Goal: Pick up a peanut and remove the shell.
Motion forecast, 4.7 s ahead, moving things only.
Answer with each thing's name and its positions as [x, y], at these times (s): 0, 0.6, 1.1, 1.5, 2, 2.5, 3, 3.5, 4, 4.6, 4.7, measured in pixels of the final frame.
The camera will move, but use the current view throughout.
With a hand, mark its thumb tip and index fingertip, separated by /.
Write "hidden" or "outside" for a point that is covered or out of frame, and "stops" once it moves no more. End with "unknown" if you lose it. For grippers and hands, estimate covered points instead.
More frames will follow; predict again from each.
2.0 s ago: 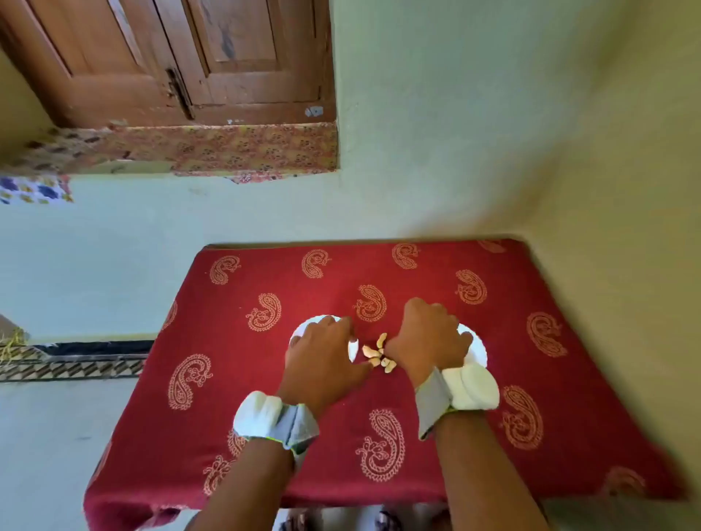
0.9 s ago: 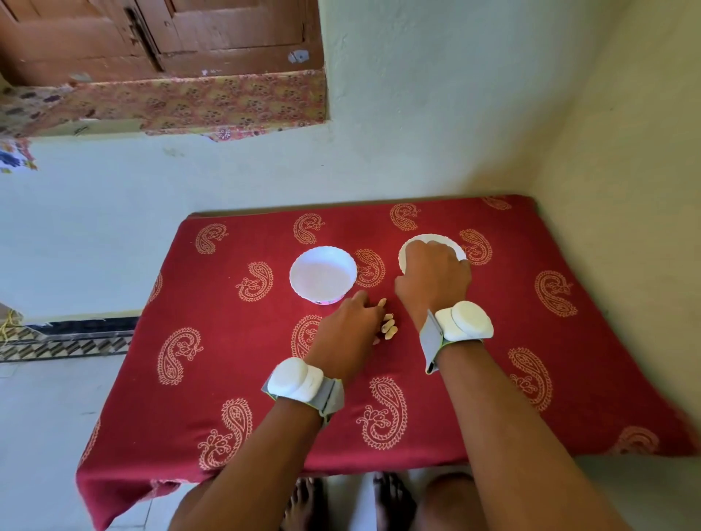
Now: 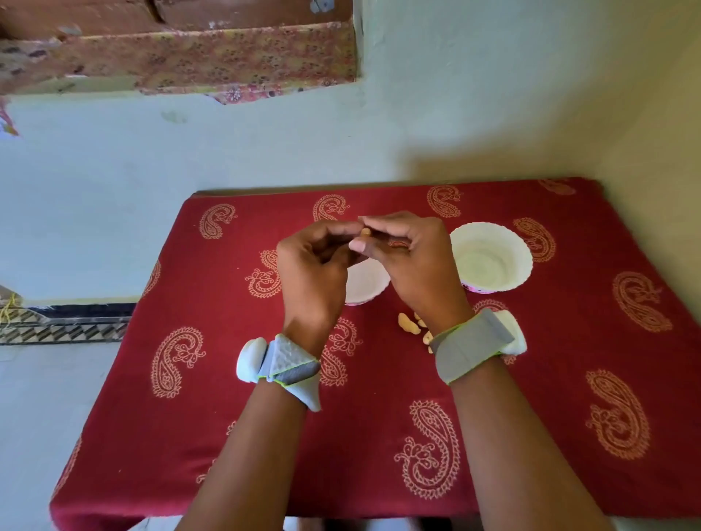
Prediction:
peanut in shell: [365, 232] [356, 235] [359, 232] [361, 229] [339, 217] [348, 232] [354, 231] [349, 237] [353, 232] [347, 237] [349, 238]
left hand: [352, 248]/[358, 230] [355, 250]/[351, 222] [362, 249]/[365, 228] [362, 246]/[363, 214] [343, 225]/[336, 220] [339, 244]/[344, 229] [341, 248]/[345, 230] [358, 250]/[361, 222] [351, 240]/[356, 216] [339, 237]/[345, 230] [340, 237]/[345, 229]
right hand: [355, 242]/[363, 218] [367, 233]/[361, 227] [358, 240]/[348, 241] [362, 217]/[350, 230] [358, 229]/[355, 226] [348, 244]/[353, 215] [356, 235]/[352, 226] [354, 247]/[339, 242] [351, 239]/[343, 231] [348, 243]/[348, 237] [350, 243]/[351, 236]

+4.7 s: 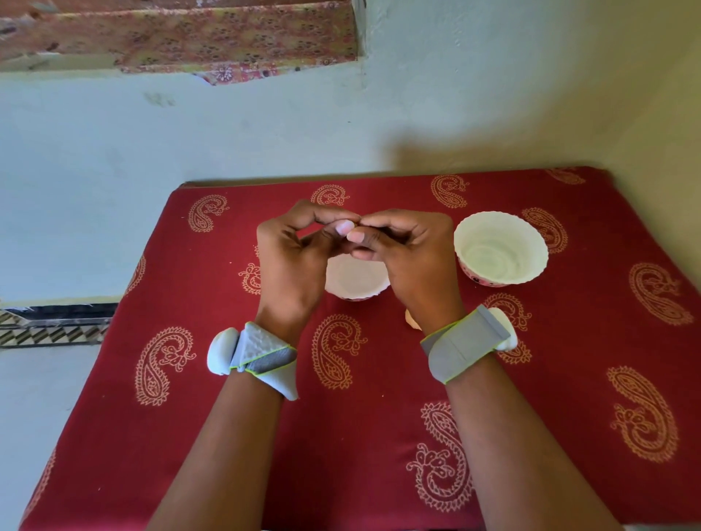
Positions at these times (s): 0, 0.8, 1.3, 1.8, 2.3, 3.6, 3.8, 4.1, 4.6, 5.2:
left hand: [345, 226]/[350, 217] [332, 233]/[351, 212] [338, 222]/[348, 212] [318, 247]/[342, 229] [341, 237]/[346, 221] [351, 231]/[349, 224] [349, 233]/[348, 220] [346, 231]/[348, 215] [347, 228]/[343, 216] [347, 227]/[340, 216]

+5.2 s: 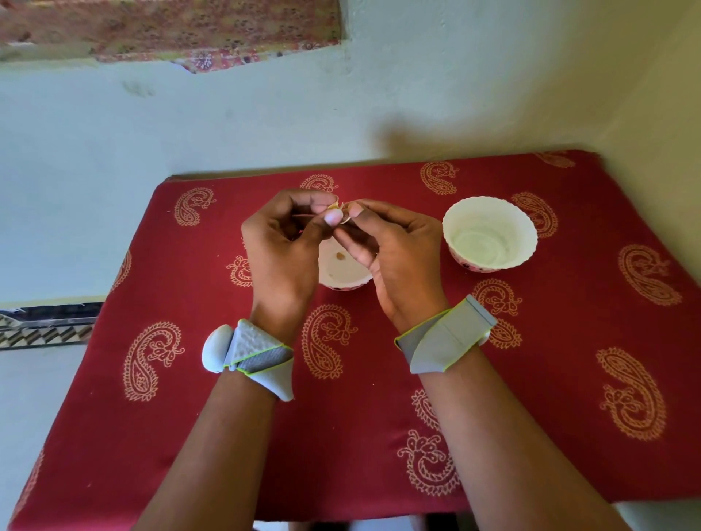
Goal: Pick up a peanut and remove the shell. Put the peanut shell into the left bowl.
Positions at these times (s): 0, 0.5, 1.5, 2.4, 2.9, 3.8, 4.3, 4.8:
peanut in shell: [422, 291] [422, 291] [422, 291] [422, 291] hidden hidden hidden [363, 212]
reddish peanut kernel: hidden [343, 214] [297, 234] [345, 225] [396, 238] [477, 259] stops
left hand: [333, 215]/[325, 204] [312, 222]/[315, 209] [259, 190]/[320, 166] [353, 166]/[385, 159] [474, 144]/[501, 156] [349, 180]/[375, 191] [376, 238]/[383, 212] [352, 236]/[351, 214]
right hand: [351, 214]/[347, 212] [353, 210]/[349, 212] [354, 202]/[346, 195] [438, 194]/[432, 188] [540, 188]/[530, 180] [418, 280]/[416, 257] [401, 224]/[399, 218] [360, 219]/[373, 198]

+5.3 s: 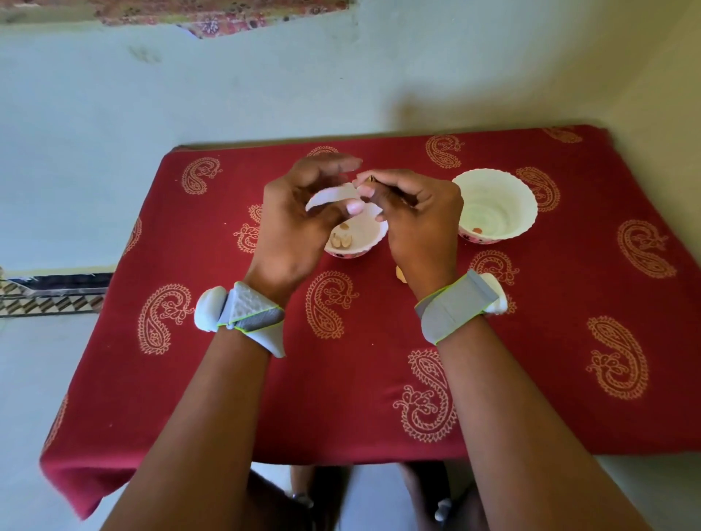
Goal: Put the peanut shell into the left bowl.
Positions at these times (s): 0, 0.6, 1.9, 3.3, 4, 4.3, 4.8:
peanut in shell: [367, 182] [351, 190] [360, 192] [355, 194] [351, 190] [349, 191] [346, 186]
left hand: [354, 206]/[347, 164] [341, 193]/[353, 190] [332, 210]/[335, 204] [353, 208]/[344, 203] [344, 199]/[343, 188] [342, 201]/[339, 187] [340, 197]/[346, 185]
right hand: [374, 189]/[367, 179] [355, 200]/[361, 188] [368, 197]/[367, 188] [366, 196]/[357, 191] [368, 192]/[359, 195] [369, 192]/[359, 192] [369, 185]/[359, 183]

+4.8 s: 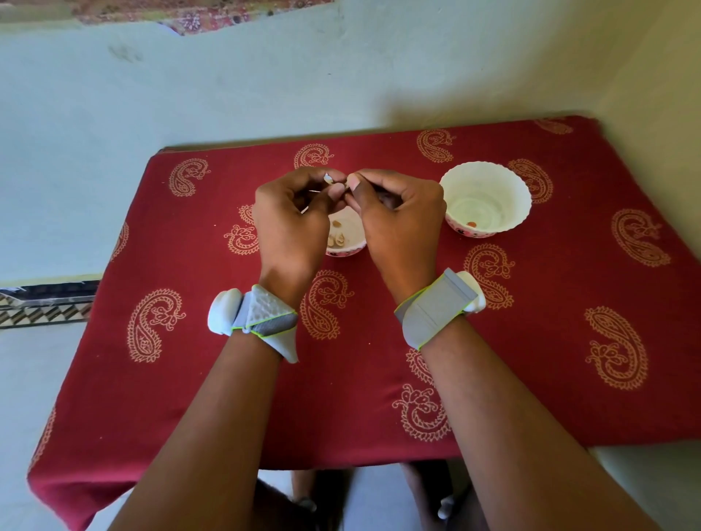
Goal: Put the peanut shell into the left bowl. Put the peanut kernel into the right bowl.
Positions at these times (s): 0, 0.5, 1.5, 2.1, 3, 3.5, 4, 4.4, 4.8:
peanut in shell: [337, 183] [330, 182] [378, 199] [332, 180] hidden hidden hidden hidden hidden
peanut in shell: hidden hidden hidden hidden [426, 266] [394, 227] [355, 179] [339, 185] [347, 179]
reddish peanut kernel: hidden hidden hidden [384, 212] hidden hidden [467, 204] stops
reddish peanut kernel: hidden hidden hidden [388, 220] hidden hidden [490, 205] stops
left hand: [332, 194]/[337, 182] [322, 180]/[331, 184] [356, 209]/[378, 201] [312, 200]/[332, 179] [434, 241]/[431, 239] [419, 246]/[439, 238] [341, 177]/[342, 168] [328, 179]/[332, 177] [324, 173]/[326, 182]
right hand: [360, 181]/[351, 179] [355, 180]/[346, 186] [394, 161]/[342, 166] [412, 158]/[354, 156] [540, 118]/[487, 137] [494, 133]/[471, 145] [370, 201]/[360, 165] [341, 195]/[345, 171] [348, 187]/[348, 176]

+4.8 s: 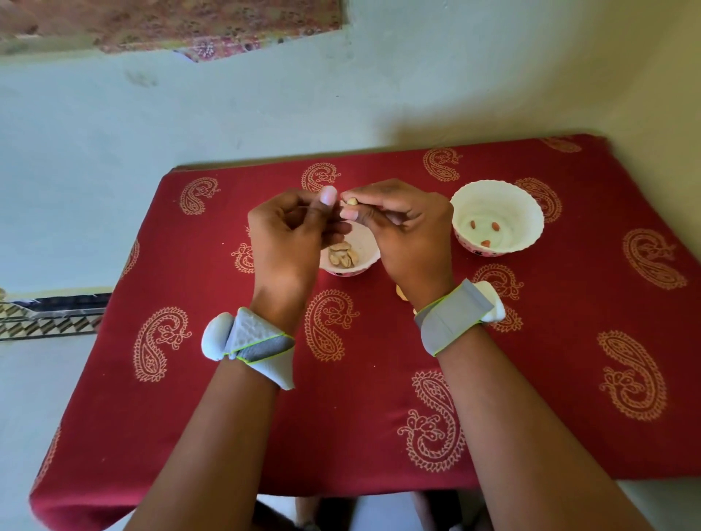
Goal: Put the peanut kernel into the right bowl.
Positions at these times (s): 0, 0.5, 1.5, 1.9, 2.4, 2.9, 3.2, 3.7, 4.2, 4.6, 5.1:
peanut in shell: [352, 201] [347, 204] [344, 219] [345, 216] [347, 213] [357, 210] [359, 204] [358, 203] [351, 200] stops
left hand: [329, 195]/[332, 203] [349, 225]/[354, 188] [337, 225]/[345, 212] [340, 227]/[345, 211] [337, 223]/[344, 215] [341, 220]/[350, 211] [352, 213]/[349, 199] [345, 211]/[346, 198] [338, 205]/[340, 187] [336, 196]/[344, 188] [331, 199]/[338, 196]
right hand: [353, 208]/[353, 198] [363, 212]/[349, 204] [357, 222]/[347, 221] [365, 226]/[345, 221] [370, 223]/[348, 212] [380, 223]/[363, 208] [372, 214]/[366, 203] [357, 217]/[355, 204] [352, 217]/[347, 209] [355, 214]/[349, 207] [362, 211]/[357, 204]

